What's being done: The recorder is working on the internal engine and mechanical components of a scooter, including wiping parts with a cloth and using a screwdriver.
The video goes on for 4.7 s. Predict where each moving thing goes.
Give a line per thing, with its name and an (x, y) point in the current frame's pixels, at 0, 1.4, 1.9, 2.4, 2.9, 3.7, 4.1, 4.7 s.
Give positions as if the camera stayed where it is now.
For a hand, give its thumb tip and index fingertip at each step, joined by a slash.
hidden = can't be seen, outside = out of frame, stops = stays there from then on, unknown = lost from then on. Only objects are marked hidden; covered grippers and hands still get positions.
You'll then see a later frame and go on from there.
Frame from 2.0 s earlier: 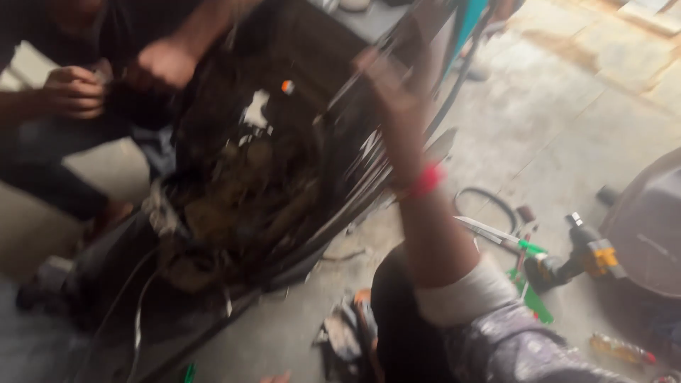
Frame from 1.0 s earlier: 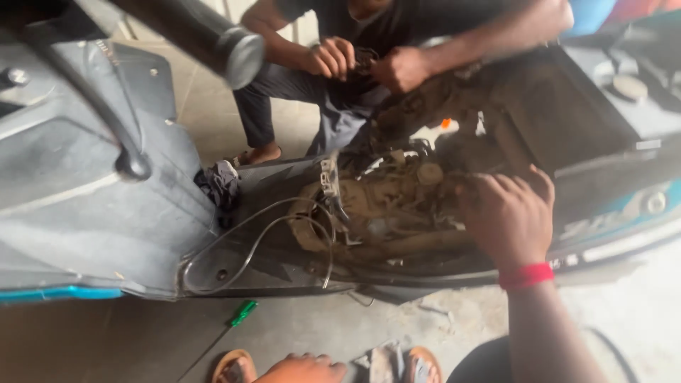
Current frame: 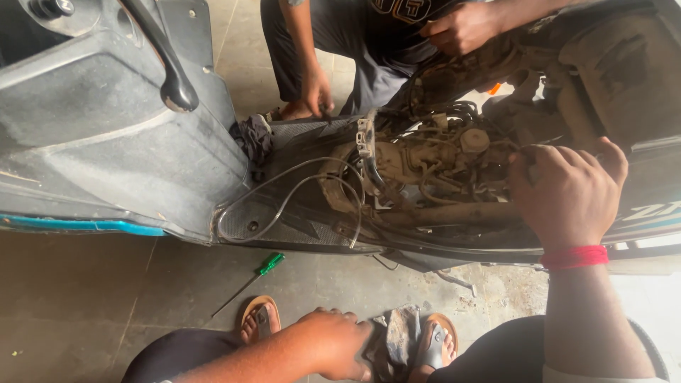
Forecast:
right hand: (526, 160)/(532, 166) (523, 155)/(528, 164) (529, 160)/(531, 161) (532, 161)/(533, 165) (538, 163)/(538, 165) stops

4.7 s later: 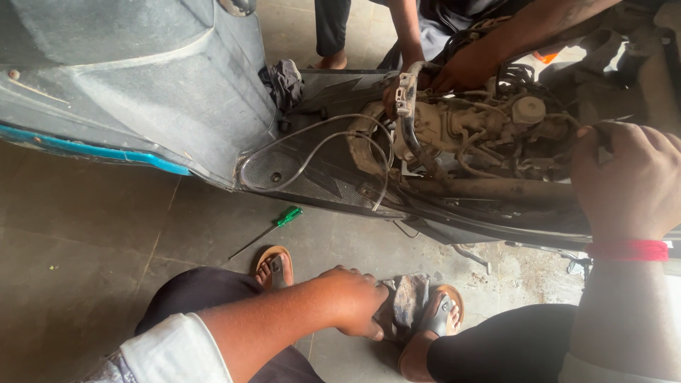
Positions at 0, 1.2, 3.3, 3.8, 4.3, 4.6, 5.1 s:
left hand: (378, 340)/(370, 300) (381, 340)/(370, 305) (391, 311)/(381, 276) (392, 304)/(381, 270) (393, 311)/(383, 275) stops

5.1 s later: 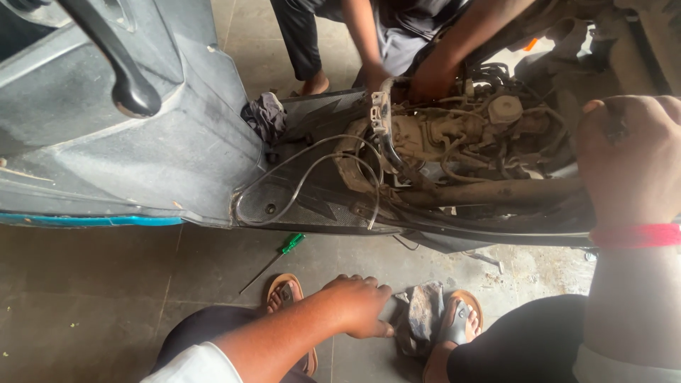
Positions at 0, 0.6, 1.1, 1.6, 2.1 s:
left hand: (389, 336)/(381, 294) (387, 337)/(377, 297) (384, 338)/(372, 300) (384, 336)/(374, 298) (364, 149)/(358, 139)
right hand: (603, 133)/(605, 128) (603, 129)/(603, 127) (602, 132)/(599, 130) (599, 133)/(601, 130) (592, 141)/(592, 138)

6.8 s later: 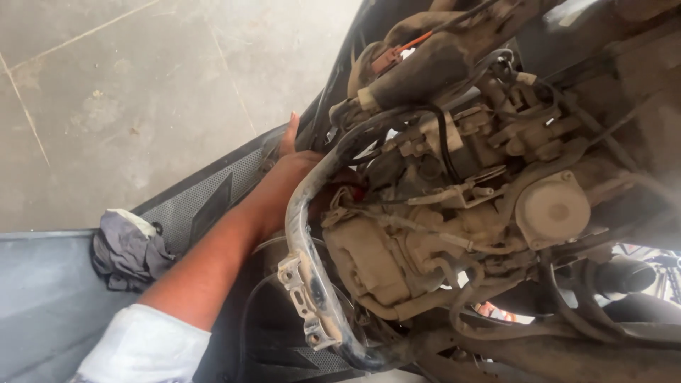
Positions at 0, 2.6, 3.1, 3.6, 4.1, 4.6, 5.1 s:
red spark plug cap: (356, 194) outside outside (260, 328) (256, 300) stops
left hand: (328, 176)/(354, 171) outside/(130, 354) outside (266, 281)/(261, 273) (235, 253)/(219, 234) (427, 366)/(427, 345) (435, 346)/(434, 335)

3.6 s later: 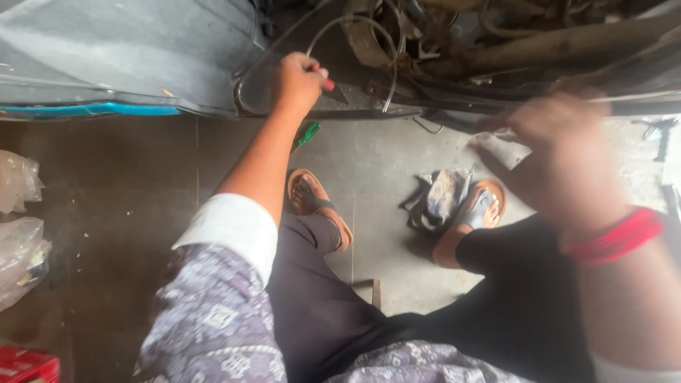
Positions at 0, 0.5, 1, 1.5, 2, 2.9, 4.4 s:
red spark plug cap: (321, 79) (326, 47) stops
stained light grey rag: (438, 198) (438, 198) (448, 201) (436, 211) (420, 164) (393, 211) (556, 234)
left hand: (323, 72)/(319, 70) (298, 62)/(287, 49) (424, 223)/(426, 214) (434, 202)/(434, 199) (424, 122)/(422, 113) (437, 135)/(443, 165) (395, 155)/(412, 166)
right hand: (467, 164)/(479, 140) (466, 188)/(470, 160) (484, 185)/(470, 164) (467, 175)/(468, 146) (469, 152)/(463, 128) (448, 150)/(455, 148) (420, 171)/(461, 139)

